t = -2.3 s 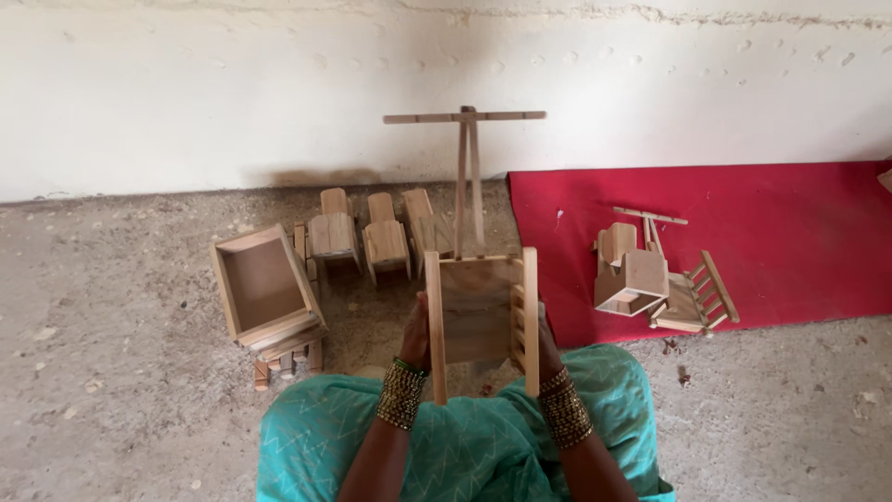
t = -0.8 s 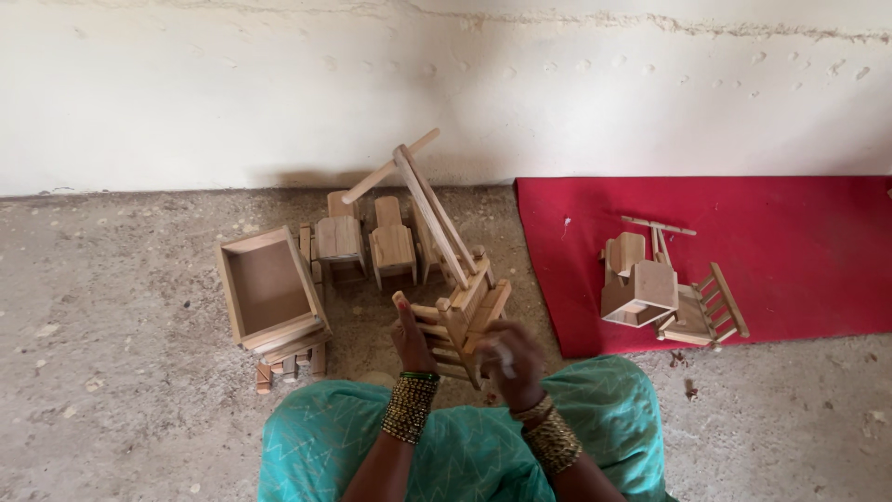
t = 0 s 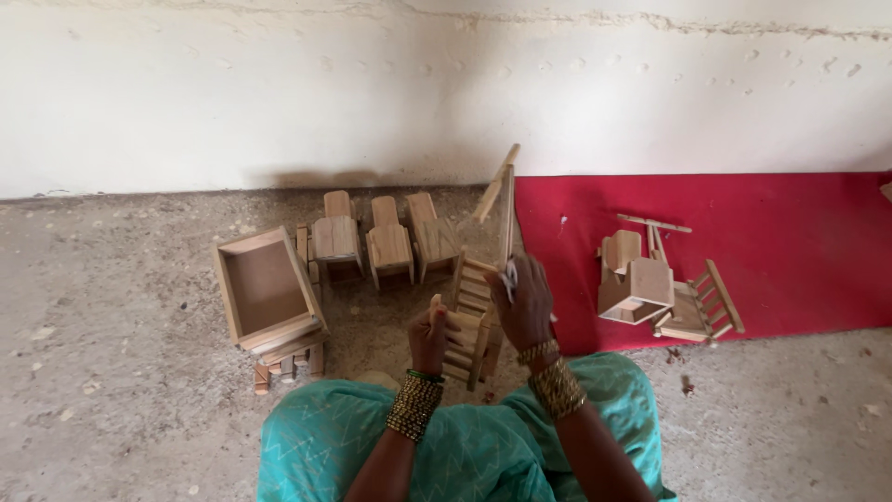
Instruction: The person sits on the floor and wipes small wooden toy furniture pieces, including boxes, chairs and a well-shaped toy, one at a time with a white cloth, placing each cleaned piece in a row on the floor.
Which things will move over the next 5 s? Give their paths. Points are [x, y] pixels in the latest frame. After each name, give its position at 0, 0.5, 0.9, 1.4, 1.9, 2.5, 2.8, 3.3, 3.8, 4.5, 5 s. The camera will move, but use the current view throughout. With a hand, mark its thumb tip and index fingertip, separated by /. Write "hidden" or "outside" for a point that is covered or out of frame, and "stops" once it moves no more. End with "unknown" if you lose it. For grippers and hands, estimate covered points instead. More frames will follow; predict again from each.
wooden toy cart with T-shaped pole: [471, 310] [431, 294] [441, 293] [524, 266] [512, 254] [498, 261] stops
wooden toy tractor with boxy cab: [634, 280] [634, 280] [634, 280] [634, 280] [634, 280] [627, 278] [634, 279] [500, 274] [421, 293] [429, 287] [440, 294]
white cloth: [510, 279] [486, 373] [525, 375] [590, 340] [531, 279] [632, 271] [656, 279] [565, 275] [503, 316] [471, 344] [521, 298]
left hand: [445, 310]/[456, 326] [389, 310]/[414, 309] [471, 326]/[465, 302] [506, 356]/[504, 308] [494, 353]/[492, 318] [492, 358]/[494, 323] [491, 352]/[491, 321] [458, 312]/[458, 289] [395, 296]/[415, 280] [405, 295]/[385, 272] [409, 304]/[423, 291]
right hand: [497, 266]/[515, 258] [471, 352]/[481, 333] [478, 344]/[494, 344] [551, 298]/[561, 304] [522, 268]/[535, 280] [610, 281]/[659, 266] [621, 281]/[671, 274] [545, 293]/[555, 274] [497, 319]/[494, 293] [444, 352]/[431, 322] [507, 306]/[504, 288]

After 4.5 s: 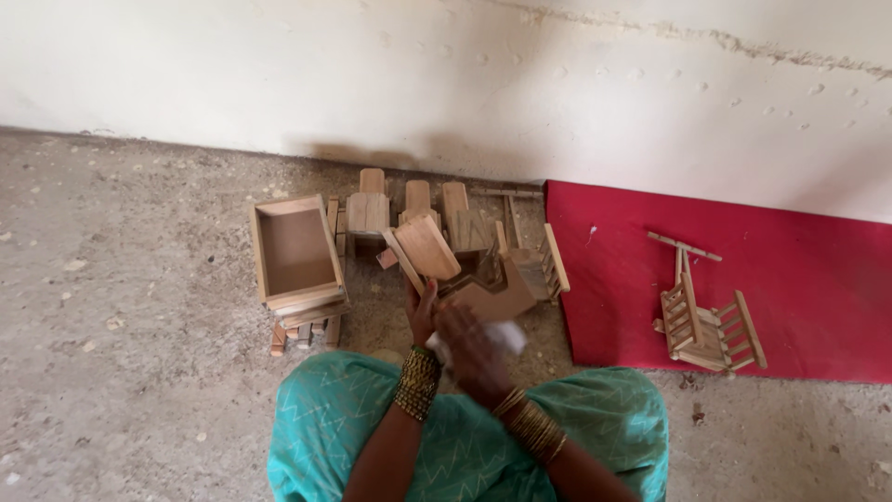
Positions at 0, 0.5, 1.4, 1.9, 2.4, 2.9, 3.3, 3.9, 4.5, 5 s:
wooden toy tractor with boxy cab: [457, 276] [468, 284] [501, 350] [509, 362] [486, 315] [449, 282] [465, 298] [490, 317] [569, 281] [603, 230]
white cloth: [488, 339] [545, 301] [528, 300] [547, 286] [498, 287] [517, 324] [527, 301] [548, 322] [613, 273] [652, 244]
left hand: [428, 281]/[411, 256] [429, 290]/[444, 281] [476, 324]/[488, 315] [483, 331]/[497, 318] [458, 304]/[473, 306] [414, 282]/[421, 275] [435, 291]/[440, 286] [467, 310]/[469, 312] [489, 303]/[500, 292] [498, 317]/[510, 307]
right hand: [459, 343]/[452, 311] [530, 307]/[529, 289] [491, 336]/[478, 329] [514, 316]/[512, 302] [523, 308]/[504, 293] [524, 331]/[518, 318] [534, 331]/[528, 283] [537, 334]/[539, 289] [625, 281]/[626, 259] [619, 214]/[615, 188]

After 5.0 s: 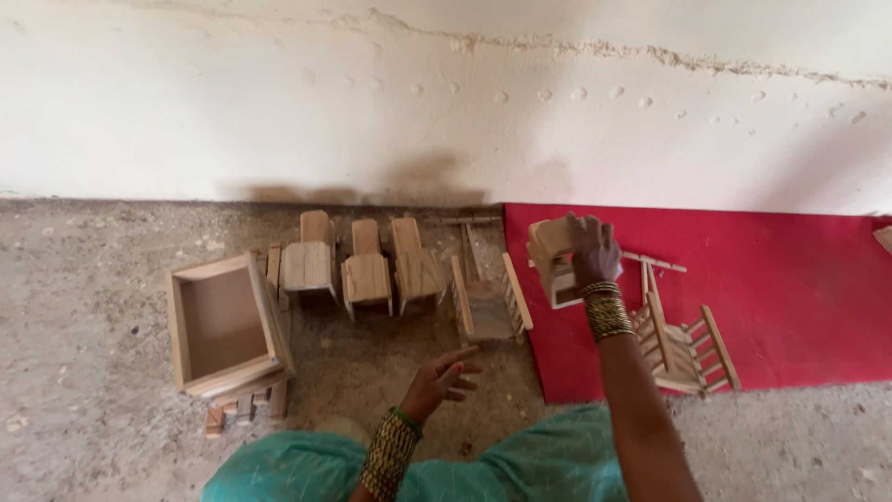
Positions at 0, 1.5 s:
wooden toy tractor with boxy cab: [560, 258] [542, 257]
wooden toy cart with T-shaped pole: [682, 350] [566, 323]
white cloth: [613, 265] [597, 348]
right hand: [577, 235]/[570, 210] [572, 354]/[571, 346]

